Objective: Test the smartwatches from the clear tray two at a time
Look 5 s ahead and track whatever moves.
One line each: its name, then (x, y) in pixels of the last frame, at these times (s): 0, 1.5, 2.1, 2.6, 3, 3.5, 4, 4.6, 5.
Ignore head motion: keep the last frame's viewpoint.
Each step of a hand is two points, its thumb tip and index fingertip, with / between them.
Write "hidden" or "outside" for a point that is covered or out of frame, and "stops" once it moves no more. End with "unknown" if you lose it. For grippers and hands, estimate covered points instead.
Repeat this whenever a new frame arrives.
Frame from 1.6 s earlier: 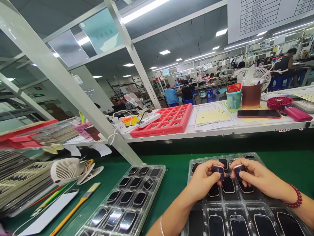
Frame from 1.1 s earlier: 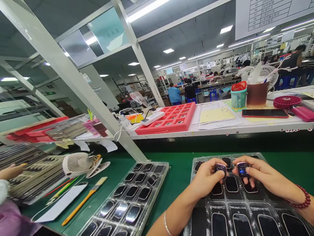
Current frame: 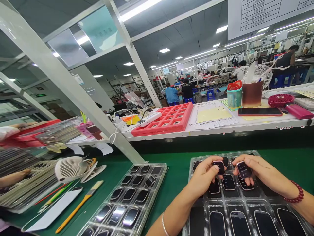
left hand: (222, 167)/(224, 161) (223, 175)/(225, 164) (224, 175)/(225, 161) (222, 171)/(225, 163) (222, 171)/(225, 164) (224, 176)/(224, 162) (223, 177)/(223, 161) (223, 178)/(223, 161) (223, 175)/(222, 160)
right hand: (240, 160)/(232, 165) (238, 169)/(230, 163) (240, 177)/(228, 164) (239, 176)/(228, 165) (239, 176)/(228, 164) (239, 175)/(228, 164) (238, 173)/(229, 163) (239, 177)/(228, 164) (240, 177)/(228, 164)

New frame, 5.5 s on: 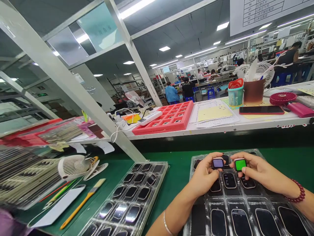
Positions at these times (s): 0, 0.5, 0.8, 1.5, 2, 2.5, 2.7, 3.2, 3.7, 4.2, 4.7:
pink-edged smartwatch: (240, 165) (241, 169) (241, 169) (241, 170) (247, 172) (245, 166) (244, 164) (241, 166) (245, 169) (244, 168) (240, 166)
left hand: (221, 174)/(223, 156) (225, 172)/(224, 158) (225, 173)/(224, 158) (227, 171)/(225, 165) (222, 162)/(225, 165) (224, 168)/(224, 157) (224, 171)/(224, 157) (224, 173)/(223, 158) (224, 167)/(224, 159) (223, 176)/(224, 159) (224, 169)/(224, 159)
right hand: (239, 168)/(231, 160) (238, 169)/(229, 164) (239, 172)/(229, 165) (239, 170)/(230, 167) (240, 170)/(239, 175) (241, 168)/(235, 161) (240, 168)/(234, 157) (241, 169)/(233, 160) (240, 174)/(235, 167) (242, 176)/(234, 166) (241, 174)/(231, 161)

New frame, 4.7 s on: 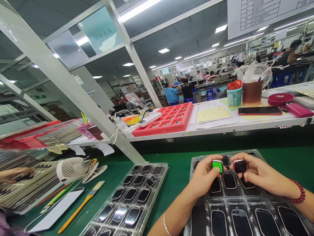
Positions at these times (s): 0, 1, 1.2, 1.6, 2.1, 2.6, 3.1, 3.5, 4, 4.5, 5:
pink-edged smartwatch: (217, 167) (216, 160) (212, 154) (211, 153) (211, 154) (221, 167) stops
pink-edged smartwatch: (240, 166) (240, 160) (248, 156) (243, 154) (246, 150) (245, 163) (245, 165) (245, 166) (244, 167) (242, 168) (243, 170)
left hand: (224, 169)/(224, 159) (225, 174)/(219, 152) (207, 154)/(218, 152) (205, 149)/(218, 153) (207, 150)/(219, 154) (224, 173)/(225, 158) (226, 173)/(226, 161) (227, 174)/(227, 162) (227, 179)/(228, 164) (226, 180)/(228, 164) (229, 178)/(228, 164)
right hand: (240, 175)/(231, 162) (241, 171)/(232, 150) (247, 150)/(236, 149) (245, 163)/(237, 146) (247, 146)/(238, 153) (239, 170)/(233, 157) (240, 172)/(234, 164) (240, 171)/(234, 164) (240, 174)/(233, 165) (241, 177)/(231, 167) (239, 172)/(232, 167)

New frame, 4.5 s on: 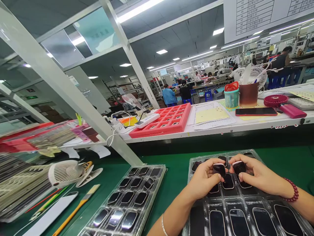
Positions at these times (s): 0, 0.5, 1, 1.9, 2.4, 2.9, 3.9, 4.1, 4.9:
pink-edged smartwatch: (239, 168) (240, 170) (242, 168) (250, 184) (256, 198) (262, 203) hidden hidden (240, 167)

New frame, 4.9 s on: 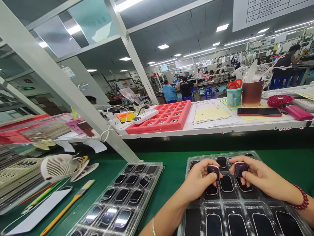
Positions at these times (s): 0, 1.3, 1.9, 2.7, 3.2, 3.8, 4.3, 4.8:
pink-edged smartwatch: (213, 172) (219, 172) (219, 172) (215, 171) (195, 213) (192, 218) stops
pink-edged smartwatch: (241, 170) (238, 170) (237, 172) (239, 173) (267, 188) (268, 190) (270, 193) (270, 193)
pink-edged smartwatch: (214, 226) (214, 226) (214, 226) (214, 226) (214, 226) (221, 208) (213, 162) (218, 167)
pink-edged smartwatch: (237, 226) (237, 226) (237, 226) (237, 226) (237, 226) (247, 185) (236, 160) (236, 166)
left hand: (222, 176)/(219, 168) (219, 177)/(221, 162) (221, 178)/(221, 164) (222, 177)/(220, 163) (198, 210)/(202, 207) (226, 207)/(223, 202) (215, 164)/(217, 154) (219, 169)/(221, 159)
right hand: (239, 174)/(229, 162) (241, 176)/(229, 161) (240, 179)/(228, 162) (238, 175)/(230, 167) (265, 191)/(259, 187) (242, 188)/(240, 182) (239, 161)/(229, 152) (239, 167)/(227, 159)

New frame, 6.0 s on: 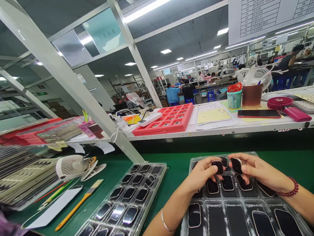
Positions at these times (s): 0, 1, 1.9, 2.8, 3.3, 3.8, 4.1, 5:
left hand: (221, 167)/(223, 162) (221, 172)/(222, 165) (221, 173)/(222, 168) (220, 170)/(221, 165) (221, 173)/(220, 160) (217, 163)/(221, 162) (219, 175)/(221, 160) (221, 169)/(222, 166)
right hand: (239, 166)/(228, 157) (235, 167)/(229, 162) (234, 169)/(228, 166) (236, 167)/(228, 164) (236, 173)/(227, 164) (236, 164)/(229, 164) (236, 171)/(228, 158) (235, 168)/(228, 168)

